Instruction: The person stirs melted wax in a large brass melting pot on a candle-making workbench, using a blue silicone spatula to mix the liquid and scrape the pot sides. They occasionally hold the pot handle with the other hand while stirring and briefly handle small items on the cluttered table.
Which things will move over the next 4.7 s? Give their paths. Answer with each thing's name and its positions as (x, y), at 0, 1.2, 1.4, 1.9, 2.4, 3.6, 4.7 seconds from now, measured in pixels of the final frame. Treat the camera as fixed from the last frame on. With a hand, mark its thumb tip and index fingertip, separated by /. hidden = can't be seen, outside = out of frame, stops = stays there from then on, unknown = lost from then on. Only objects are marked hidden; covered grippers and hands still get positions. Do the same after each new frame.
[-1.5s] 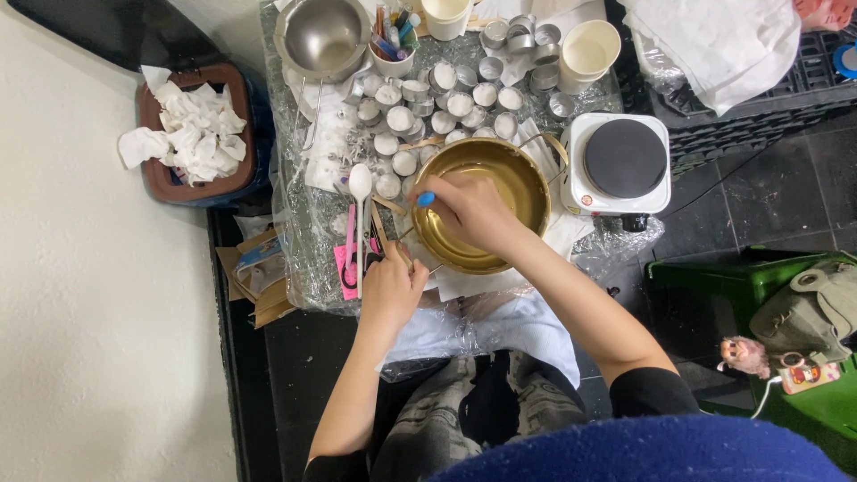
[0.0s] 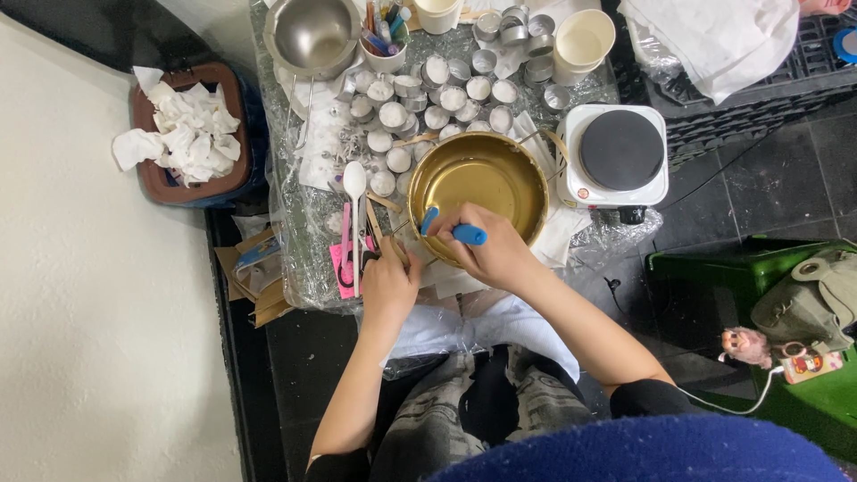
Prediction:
blue silicone spatula: (450, 229) (514, 254) (544, 256) (475, 242) (478, 250) (488, 220) (481, 242)
left hand: (413, 252)/(396, 244) (397, 234)/(395, 250) (398, 234)/(396, 249) (397, 236)/(395, 249) (399, 237)/(396, 251) stops
right hand: (443, 236)/(450, 229) (517, 256)/(511, 252) (544, 258)/(542, 258) (478, 248)/(466, 247) (487, 249)/(472, 258) (507, 207)/(488, 221) (490, 237)/(476, 248)

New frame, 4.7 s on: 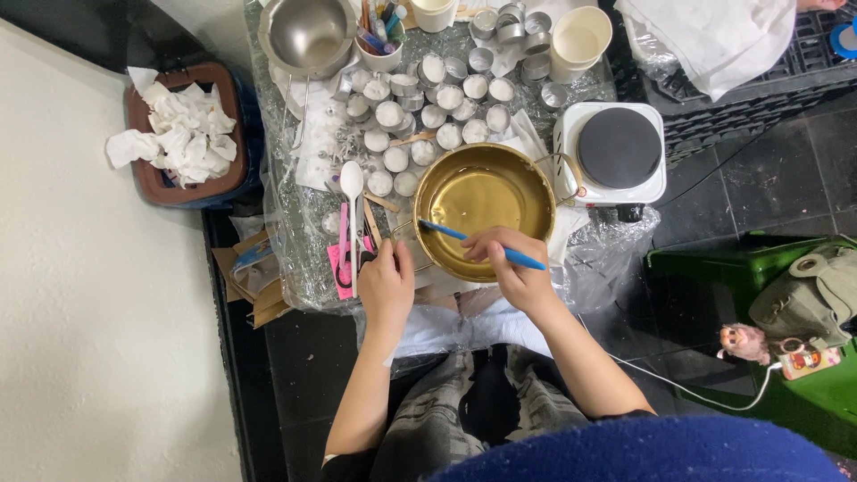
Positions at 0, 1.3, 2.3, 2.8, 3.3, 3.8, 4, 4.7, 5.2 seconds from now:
blue silicone spatula: (482, 245) (554, 244) (547, 247) (529, 254) (538, 250) stops
pink plastic stick: (343, 233) (343, 233) (335, 231) (318, 227) hidden hidden hidden hidden (324, 227)
left hand: (403, 244)/(397, 257) (410, 248)/(401, 263) (336, 246)/(331, 248) (321, 233)/(315, 236) (342, 190)/(331, 200) (327, 174)/(324, 180) (316, 163)/(314, 171) (316, 188)/(308, 180) (319, 184)/(310, 179)
right hand: (491, 239)/(477, 251) (561, 232)/(550, 236) (557, 241)/(554, 246) (538, 252)/(535, 249) (541, 242)/(538, 240) stops

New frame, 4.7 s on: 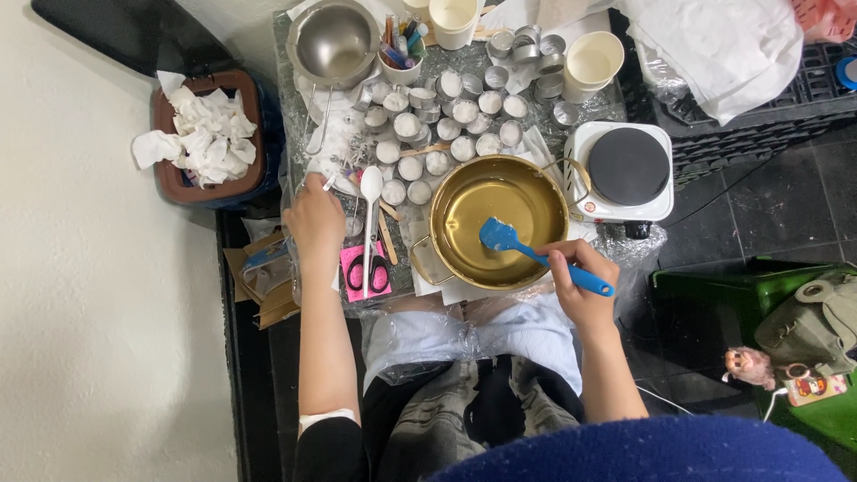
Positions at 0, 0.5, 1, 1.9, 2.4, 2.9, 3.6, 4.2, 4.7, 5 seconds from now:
blue silicone spatula: (545, 261) (544, 261) (544, 260) (546, 255) (549, 257) (544, 232) (543, 229) (530, 230) (531, 228) (539, 238)
small thin metal tool: (328, 183) (325, 186) hidden hidden hidden hidden (468, 161) (443, 174) (447, 175) (467, 175)
left hand: (329, 191)/(321, 183) (331, 186)/(323, 182) (322, 187)/(327, 177) (388, 186)/(396, 171) (466, 147)/(475, 147) (472, 148)/(478, 152) (460, 156)/(467, 160) (432, 165)/(438, 172) (438, 172)/(443, 170) (460, 180)/(462, 172)
right hand: (551, 249)/(546, 249) (551, 248)/(547, 249) (551, 249)/(546, 248) (554, 243)/(548, 244) (556, 244)/(556, 255) (553, 209)/(550, 227) (554, 206)/(548, 225) (541, 208)/(538, 226) (540, 208)/(539, 225) (541, 224)/(538, 232)

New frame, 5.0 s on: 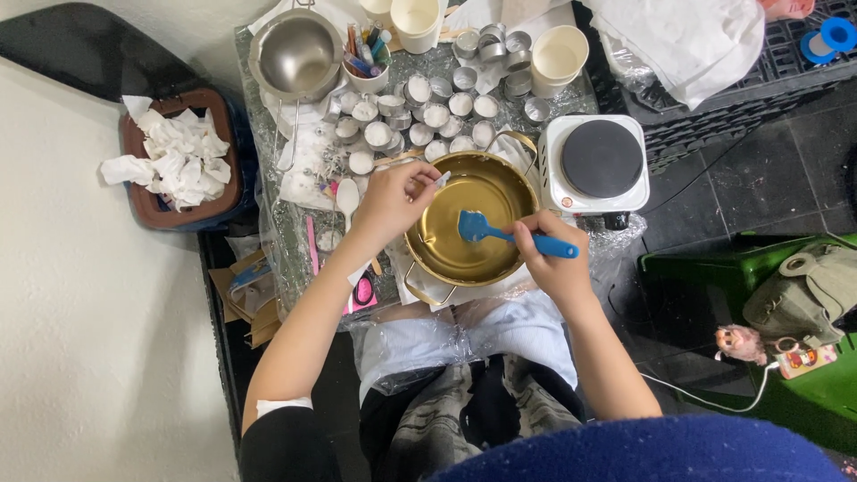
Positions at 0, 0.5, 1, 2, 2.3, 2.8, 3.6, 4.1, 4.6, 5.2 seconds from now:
blue silicone spatula: (516, 238) (521, 242) (523, 243) (518, 245) (511, 246) (496, 247) (497, 251) (499, 251) (500, 250) (548, 240)
small thin metal tool: (439, 181) (448, 192) (432, 192) (404, 186) (396, 198) (386, 216) (400, 226) (403, 213) (425, 203) (425, 216)
left hand: (433, 186)/(435, 178) (454, 191)/(444, 186) (443, 192)/(432, 185) (393, 184)/(401, 181) (384, 198)/(393, 197) (376, 221)/(382, 216) (394, 229)/(396, 220) (410, 214)/(405, 206) (424, 218)/(421, 207) (424, 222)/(421, 218)
right hand: (517, 225)/(515, 232) (522, 228)/(522, 238) (525, 229)/(524, 238) (521, 229)/(525, 242) (514, 232)/(518, 243) (497, 238)/(504, 246) (498, 240)/(504, 248) (499, 241)/(505, 249) (501, 241)/(507, 249) (552, 233)/(551, 235)

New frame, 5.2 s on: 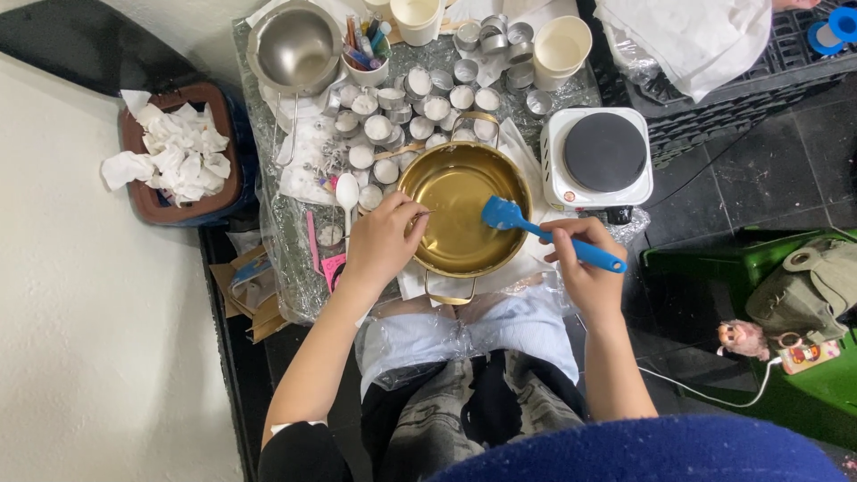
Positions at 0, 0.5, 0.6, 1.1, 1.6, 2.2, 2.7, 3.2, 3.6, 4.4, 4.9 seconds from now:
blue silicone spatula: (552, 237) (540, 244) stops
small thin metal tool: (427, 212) (466, 183) (497, 168) (516, 172) (518, 184) (513, 175) (509, 187) (517, 178) hidden hidden hidden
left hand: (426, 218)/(423, 214) (462, 191)/(462, 183) (493, 176)/(492, 171) (509, 173)/(509, 170) (511, 184)/(513, 180) (506, 174)/(506, 173) (499, 185)/(501, 184) (505, 184)/(510, 176) (501, 187)/(503, 188) (504, 186)/(510, 184) (517, 201)/(521, 200)
right hand: (556, 229)/(555, 232) (547, 241)/(549, 243) (549, 241)/(549, 246) (549, 243)/(549, 247) (542, 242)/(545, 246) stops

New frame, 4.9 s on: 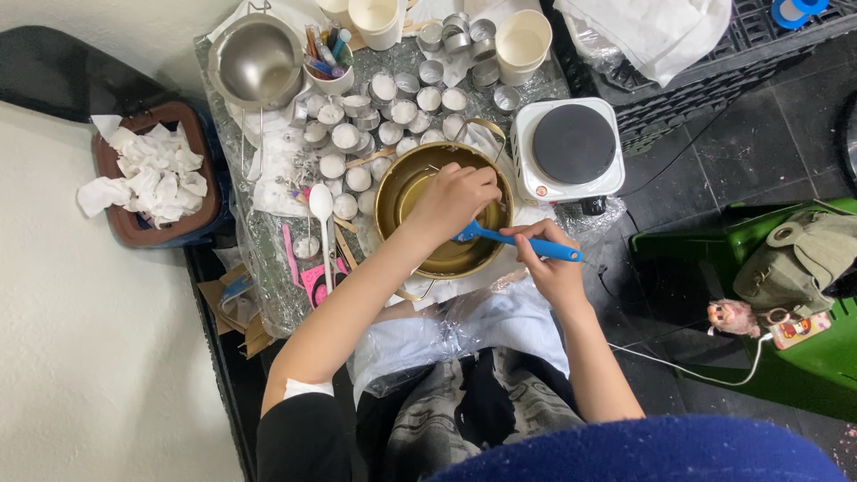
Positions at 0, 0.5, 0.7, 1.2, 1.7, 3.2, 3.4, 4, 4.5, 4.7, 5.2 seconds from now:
blue silicone spatula: (513, 241) (514, 240) (511, 241) (508, 238) (534, 213) (527, 205) (523, 203) (526, 211) (526, 225) (524, 234) (511, 258)
small thin metal tool: hidden (468, 196) (450, 201) (421, 193) (332, 236) hidden hidden hidden hidden hidden hidden
left hand: (488, 200)/(492, 198) (471, 197)/(463, 191) (465, 207)/(443, 200) (418, 202)/(411, 197) (334, 240)/(332, 231) (374, 262)/(370, 267) (398, 279)/(380, 271) (433, 293)/(413, 300) (439, 293)/(418, 300) (443, 294)/(421, 301) (450, 299)/(431, 304)
right hand: (515, 236)/(520, 241) (517, 236)/(521, 241) (517, 237)/(522, 240) (519, 237)/(522, 239) (541, 222)/(544, 214) (528, 219)/(524, 206) (523, 217)/(518, 200) (526, 222)/(521, 209) (523, 232)/(520, 223) (520, 238)/(519, 232) (511, 254)/(509, 256)

